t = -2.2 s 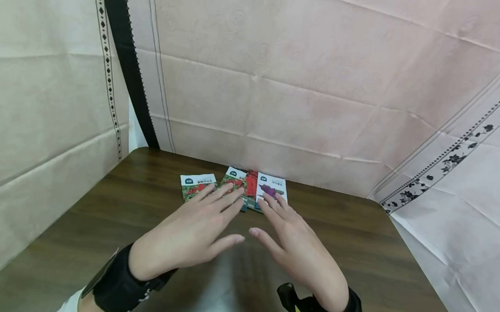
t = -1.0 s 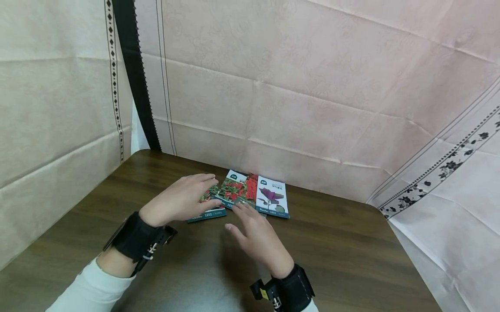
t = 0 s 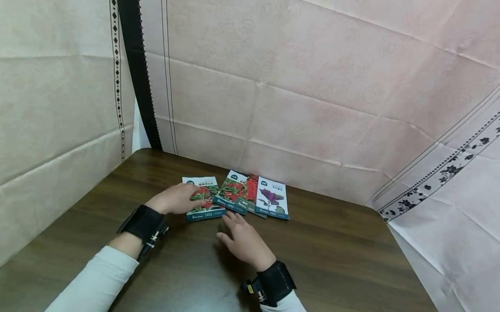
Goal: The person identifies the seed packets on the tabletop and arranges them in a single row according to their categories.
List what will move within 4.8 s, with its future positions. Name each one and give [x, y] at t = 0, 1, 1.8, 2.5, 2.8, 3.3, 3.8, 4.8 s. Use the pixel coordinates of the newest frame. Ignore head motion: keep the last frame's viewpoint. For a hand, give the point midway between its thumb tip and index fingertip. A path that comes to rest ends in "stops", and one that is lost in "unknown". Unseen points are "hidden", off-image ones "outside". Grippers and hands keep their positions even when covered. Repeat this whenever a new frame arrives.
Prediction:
left hand: [202, 196] [198, 202] [199, 209] [199, 198] [190, 188] [181, 178] [178, 176] [204, 190]

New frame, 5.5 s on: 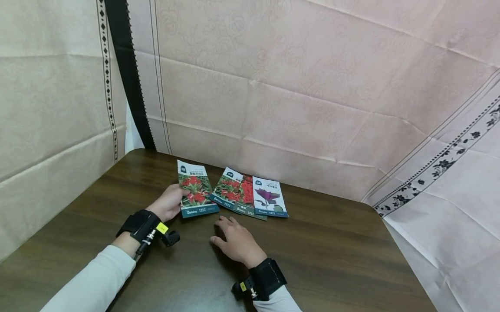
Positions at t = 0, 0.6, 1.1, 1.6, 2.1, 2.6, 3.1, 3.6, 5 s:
white-topped red balsam seed packet: [196, 189] [187, 170] [219, 178] [239, 197] [243, 203] [243, 205] [213, 227] [194, 241] [188, 249]
left hand: [187, 187] [179, 167] [212, 174] [230, 192] [233, 198] [232, 200] [203, 221] [187, 235] [176, 236]

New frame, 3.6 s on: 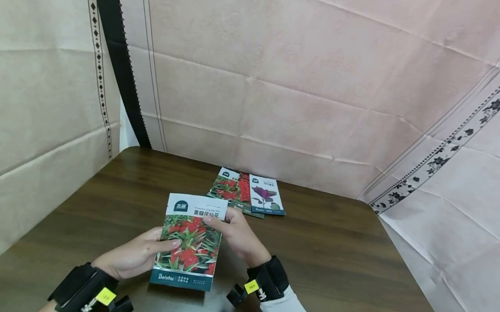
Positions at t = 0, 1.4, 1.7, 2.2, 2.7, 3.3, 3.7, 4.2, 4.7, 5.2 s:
white-topped red balsam seed packet: [190, 240] [183, 248] [179, 250] [175, 254] [174, 259] [173, 260] [178, 264] stops
left hand: [182, 234] [172, 235] [169, 237] [168, 237] [166, 225] [170, 227] [169, 228] [167, 222] [197, 194] [218, 178]
right hand: [203, 212] [207, 218] [211, 214] [205, 222] [204, 225] [204, 226] [203, 225] [213, 217] [243, 197] [256, 190]

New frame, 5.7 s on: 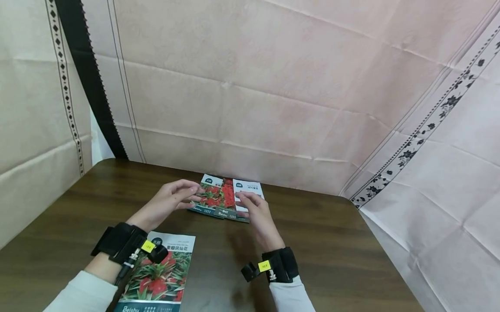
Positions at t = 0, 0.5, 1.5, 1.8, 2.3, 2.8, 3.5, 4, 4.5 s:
purple leaf seed packet: [249, 198] [249, 198] [250, 199] [250, 203] [247, 210] [245, 216] stops
green seed packet with red flower cluster: [228, 197] [228, 197] [228, 197] [229, 199] [228, 202] [226, 204] [227, 232] stops
left hand: [195, 187] [204, 196] [214, 202] [212, 202] [211, 204] [211, 206] [214, 206] [220, 210] [219, 212]
right hand: [238, 194] [245, 195] [237, 208] [230, 217] [220, 226] [210, 225] [271, 189] [263, 199] [264, 200]

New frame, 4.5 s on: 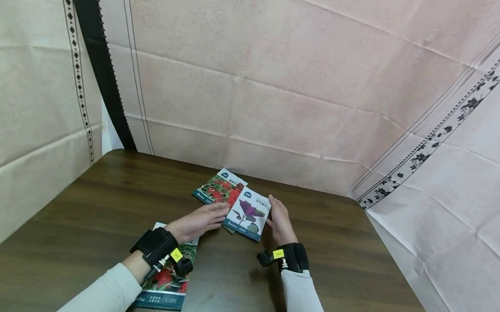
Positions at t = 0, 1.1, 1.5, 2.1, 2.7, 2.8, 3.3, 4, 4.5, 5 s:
purple leaf seed packet: [247, 213] [247, 208] [246, 207] [248, 197] [220, 195] [218, 196] [215, 195] [222, 202] [223, 201] [211, 203]
left hand: [225, 207] [226, 208] [226, 209] [220, 200] [209, 182] [208, 182] [205, 182] [213, 186] [211, 185] [185, 194]
right hand: [270, 197] [262, 199] [259, 203] [262, 197] [238, 193] [234, 194] [233, 194] [238, 194] [238, 193] [228, 194]

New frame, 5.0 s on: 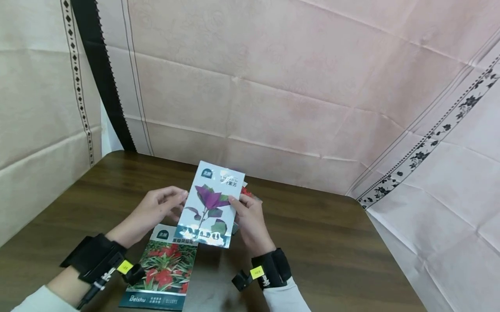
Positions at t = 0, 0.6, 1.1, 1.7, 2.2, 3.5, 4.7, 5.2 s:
purple leaf seed packet: [210, 204] [184, 224] [181, 232] [174, 251] [189, 262] [198, 270] stops
left hand: [185, 195] [168, 216] [159, 228] [150, 251] [162, 262] [176, 265] [179, 266] [195, 247]
right hand: [227, 195] [210, 209] [210, 210] [200, 225] [210, 235] [217, 241] [216, 237] [222, 206]

